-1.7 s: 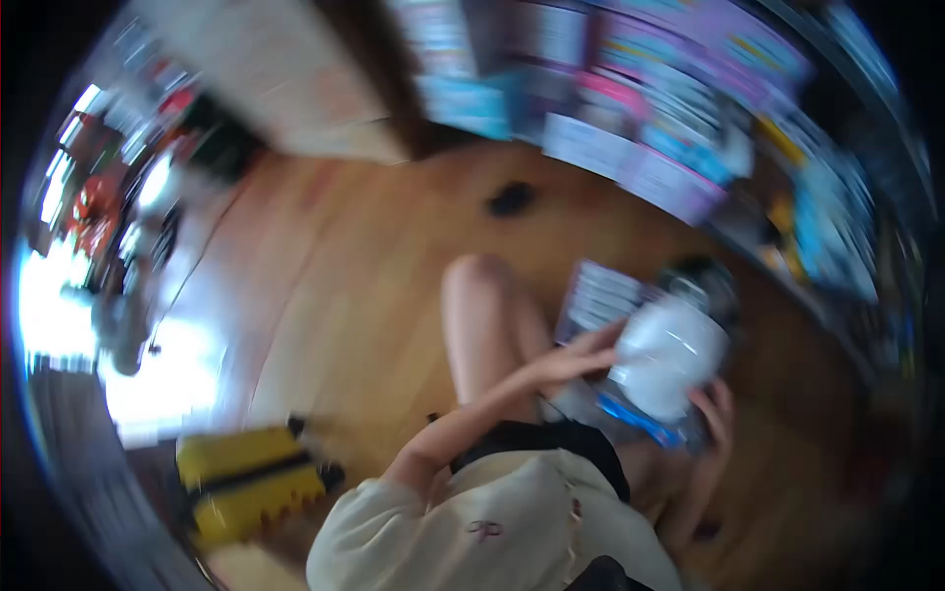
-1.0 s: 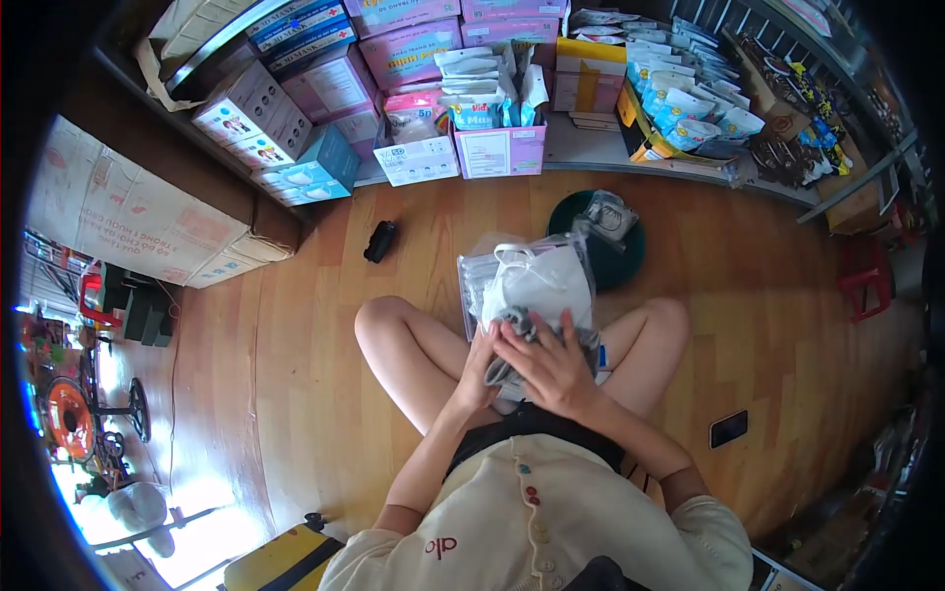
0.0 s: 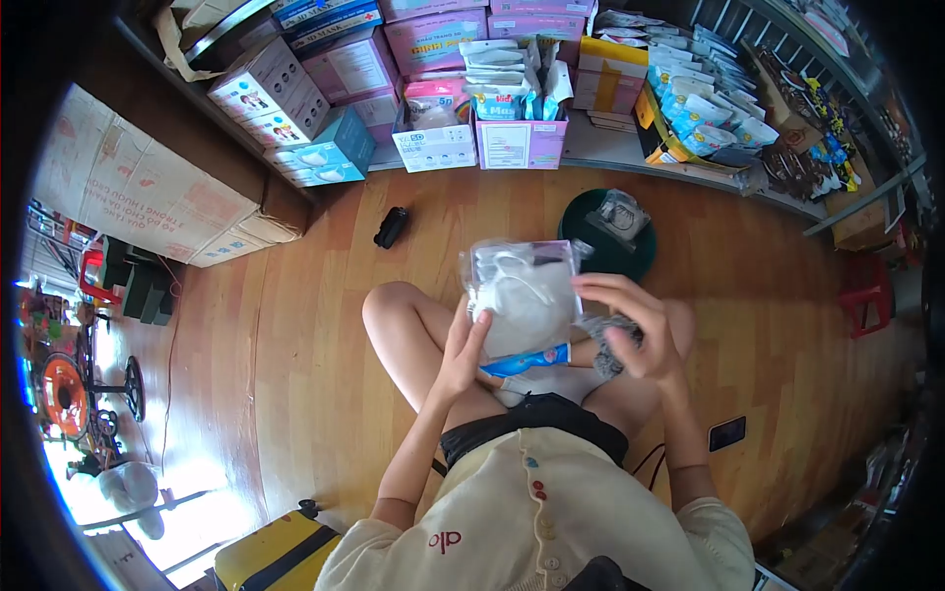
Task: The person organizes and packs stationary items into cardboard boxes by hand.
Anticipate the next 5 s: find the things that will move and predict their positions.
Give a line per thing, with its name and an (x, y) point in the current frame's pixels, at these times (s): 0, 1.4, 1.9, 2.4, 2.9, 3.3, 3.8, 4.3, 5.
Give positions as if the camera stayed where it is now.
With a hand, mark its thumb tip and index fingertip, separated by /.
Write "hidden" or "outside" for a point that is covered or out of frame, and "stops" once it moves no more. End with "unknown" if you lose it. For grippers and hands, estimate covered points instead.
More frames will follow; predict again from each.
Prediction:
clear packet of white face masks with blue header: (523, 307) (539, 364) (543, 396) (555, 389) (505, 380) (504, 373) (481, 340) (471, 342) (432, 317)
gray cleaning cloth: (611, 343) (612, 355) (611, 365) (603, 360) (490, 304) (481, 325) (496, 286) (501, 288) (513, 372)
left hand: (480, 310)/(481, 284) (505, 331)/(511, 308) (491, 351)/(505, 350) (508, 360)/(499, 347) (473, 340)/(498, 327) (459, 343)/(488, 325) (431, 327)/(452, 296) (421, 331)/(453, 308) (360, 316)/(381, 291)
right hand: (610, 324)/(591, 292) (580, 328)/(569, 322) (590, 341)/(577, 341) (585, 332)/(578, 337) (486, 332)/(482, 284) (507, 366)/(485, 332) (525, 330)/(509, 299) (496, 335)/(476, 304) (537, 378)/(512, 364)

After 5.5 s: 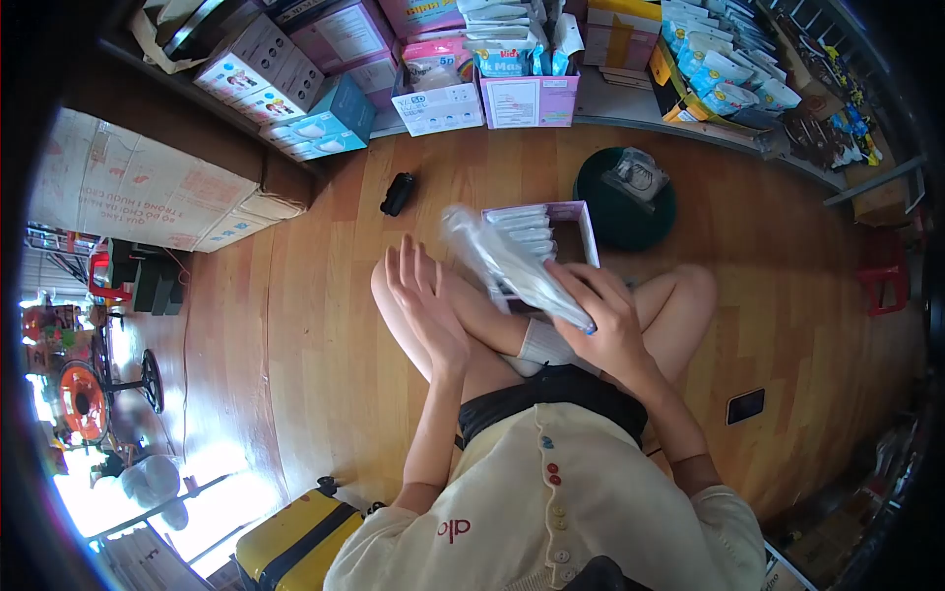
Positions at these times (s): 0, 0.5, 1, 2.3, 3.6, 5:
clear packet of white face masks with blue header: (517, 270) (480, 278) (503, 264) (499, 258) (495, 298) (541, 326)
gray cleaning cloth: (550, 325) (577, 296) (481, 304) (494, 294) (508, 291) (619, 322)
left hand: (400, 290)/(388, 251) (431, 293)/(462, 268) (438, 312)/(467, 282) (448, 292)/(486, 270) (452, 300)/(477, 275) (505, 317)/(504, 291)
right hand: (561, 313)/(555, 264) (575, 318)/(589, 260) (511, 349)/(487, 324) (506, 334)/(490, 320) (529, 309)/(511, 290) (590, 309)/(583, 280)

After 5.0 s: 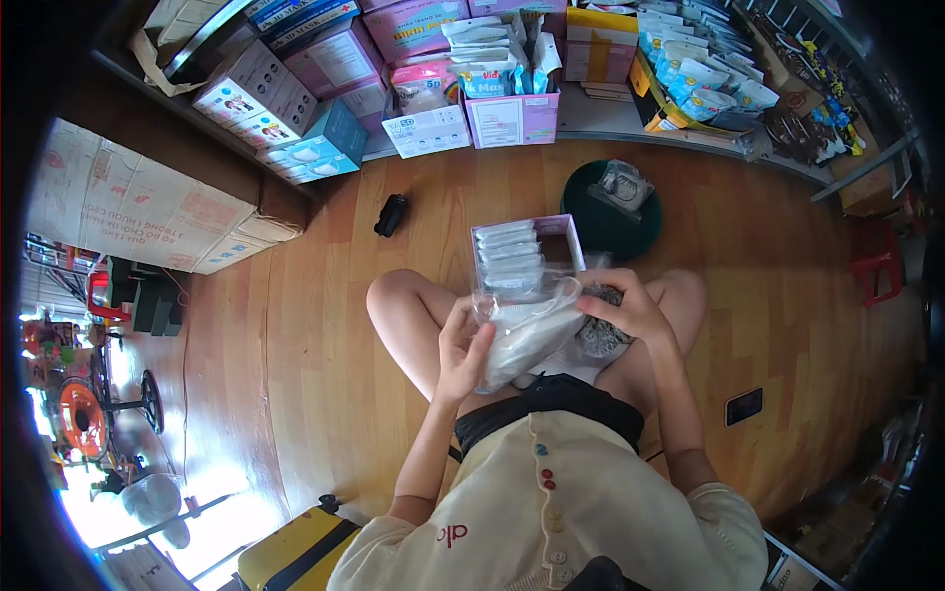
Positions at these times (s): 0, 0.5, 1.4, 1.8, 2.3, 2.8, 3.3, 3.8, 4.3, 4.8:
clear packet of white face masks with blue header: (527, 332) (541, 332) (546, 345) (546, 349) (536, 320) (576, 328) (583, 312) (576, 319) (571, 332) (580, 325)
gray cleaning cloth: (602, 325) (605, 336) (592, 370) (593, 359) (600, 373) (615, 379) (630, 362) (621, 369) hidden hidden
left hand: (492, 325)/(491, 301) (503, 321)/(512, 318) (526, 357)/(520, 323) (539, 369)/(538, 345) (502, 311)/(509, 312) (533, 326)/(546, 321) (537, 319)/(514, 287) (540, 326)/(543, 307) (517, 327)/(520, 320) (512, 328)/(517, 321)
right hand: (574, 314)/(567, 288) (581, 317)/(584, 318) (578, 345)/(588, 356) (574, 336)/(572, 344) (584, 354)/(573, 320) (596, 345)/(591, 320) (599, 332)/(604, 295) (602, 335)/(603, 315) (611, 343)/(604, 313) (618, 334)/(611, 310)

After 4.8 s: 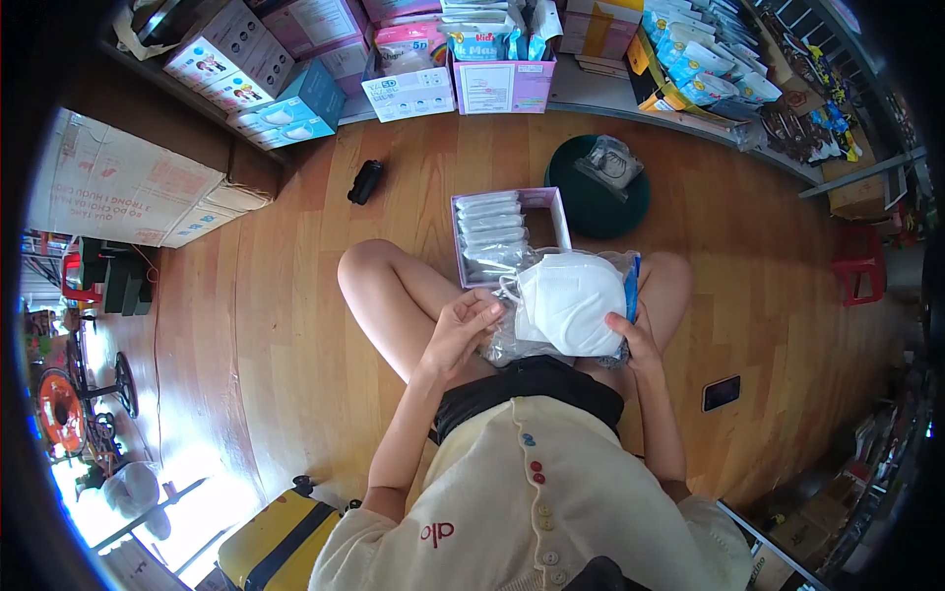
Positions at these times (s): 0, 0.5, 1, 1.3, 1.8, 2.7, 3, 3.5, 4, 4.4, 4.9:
clear packet of white face masks with blue header: (569, 306) (566, 310) (543, 311) (543, 312) (528, 307) (572, 309) (600, 271) (559, 229) (579, 236) (558, 288) (551, 342)
gray cleaning cloth: hidden hidden hidden hidden (615, 309) (608, 373) (634, 336) (592, 288) (631, 304) (604, 351) (603, 347)
left hand: (496, 307)/(500, 299) (500, 294)/(509, 293) (493, 303)/(480, 288) (480, 305)/(479, 281) (485, 292)/(494, 291) (528, 269)/(558, 279) (533, 259)/(558, 268) (520, 299)/(532, 295) (523, 268)/(510, 245) (507, 284)/(510, 271) (520, 373)/(538, 355)
right hand: (609, 317)/(600, 290) (605, 327)/(594, 295) (576, 326)/(573, 300) (576, 326)/(574, 299) (604, 288)/(613, 269) (599, 322)/(583, 320) (625, 285)/(615, 278) (560, 233)/(574, 232) (605, 245)/(605, 242) (580, 332)/(578, 293) (586, 371)/(577, 333)

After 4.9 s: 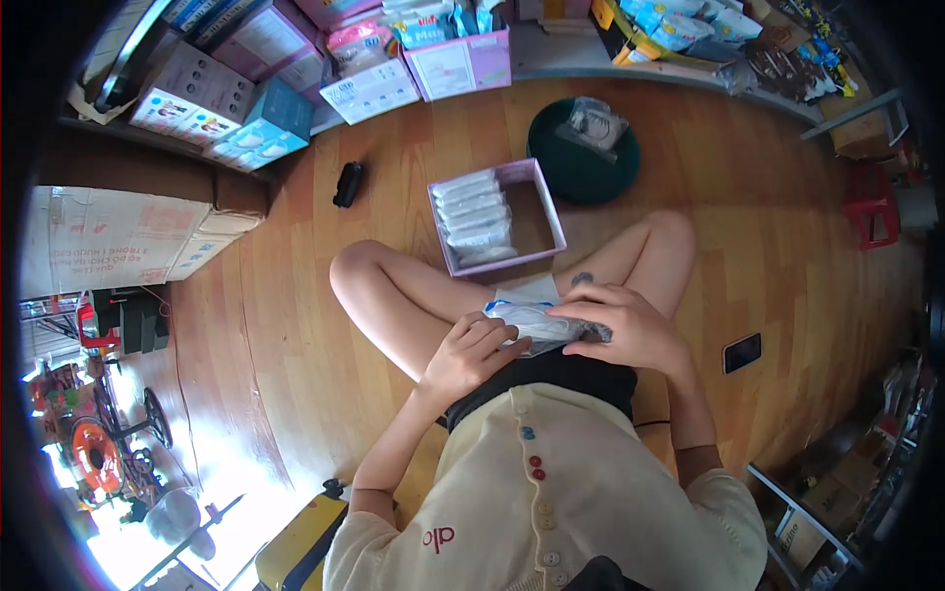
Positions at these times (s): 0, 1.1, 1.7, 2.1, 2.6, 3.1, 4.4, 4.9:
clear packet of white face masks with blue header: (534, 325) (534, 296) (527, 294) (539, 307) (522, 311) (521, 307) (524, 324) (516, 329)
gray cleaning cloth: (589, 325) (619, 335) (623, 333) (623, 326) (598, 303) (587, 323) (590, 331) (581, 302)
left hand: (509, 359)/(524, 340) (531, 331)/(531, 321) (541, 322)/(543, 313) (510, 303)/(506, 300) (477, 284)/(488, 290) (474, 306)/(479, 309) (486, 347)/(481, 338) (507, 345)/(507, 321)
right hand: (574, 353)/(558, 313) (585, 345)/(556, 315) (575, 340)/(546, 317) (609, 333)/(595, 288) (577, 284)/(575, 282) (567, 292)/(570, 299) (572, 331)/(577, 321) (561, 324)/(563, 319)

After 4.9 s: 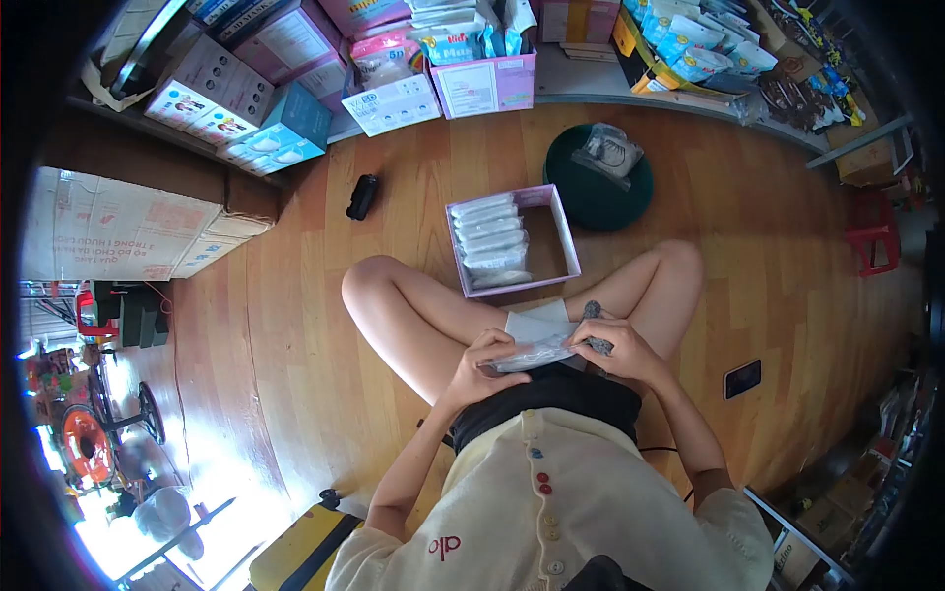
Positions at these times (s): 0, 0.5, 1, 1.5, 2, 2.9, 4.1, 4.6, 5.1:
clear packet of white face masks with blue header: (532, 355) (541, 340) (538, 329) (534, 335) (556, 316) (579, 231) (578, 258) (593, 243) (543, 227)
gray cleaning cloth: (596, 331) (594, 334) (618, 313) (610, 328) (635, 315) (624, 274) (627, 320) (632, 312) (575, 251)
left hand: (521, 369)/(522, 345) (518, 329)/(519, 322) (526, 299)/(518, 290) (544, 322)/(538, 303) (540, 276)/(537, 277) unknown
right hand: (576, 351)/(579, 347) (574, 334)/(576, 317) (581, 309)/(585, 301) (566, 333)/(571, 308) (591, 306)/(604, 299) (604, 237)/(622, 251) (633, 271)/(627, 265) (625, 261)/(634, 276) (553, 237)/(569, 245)

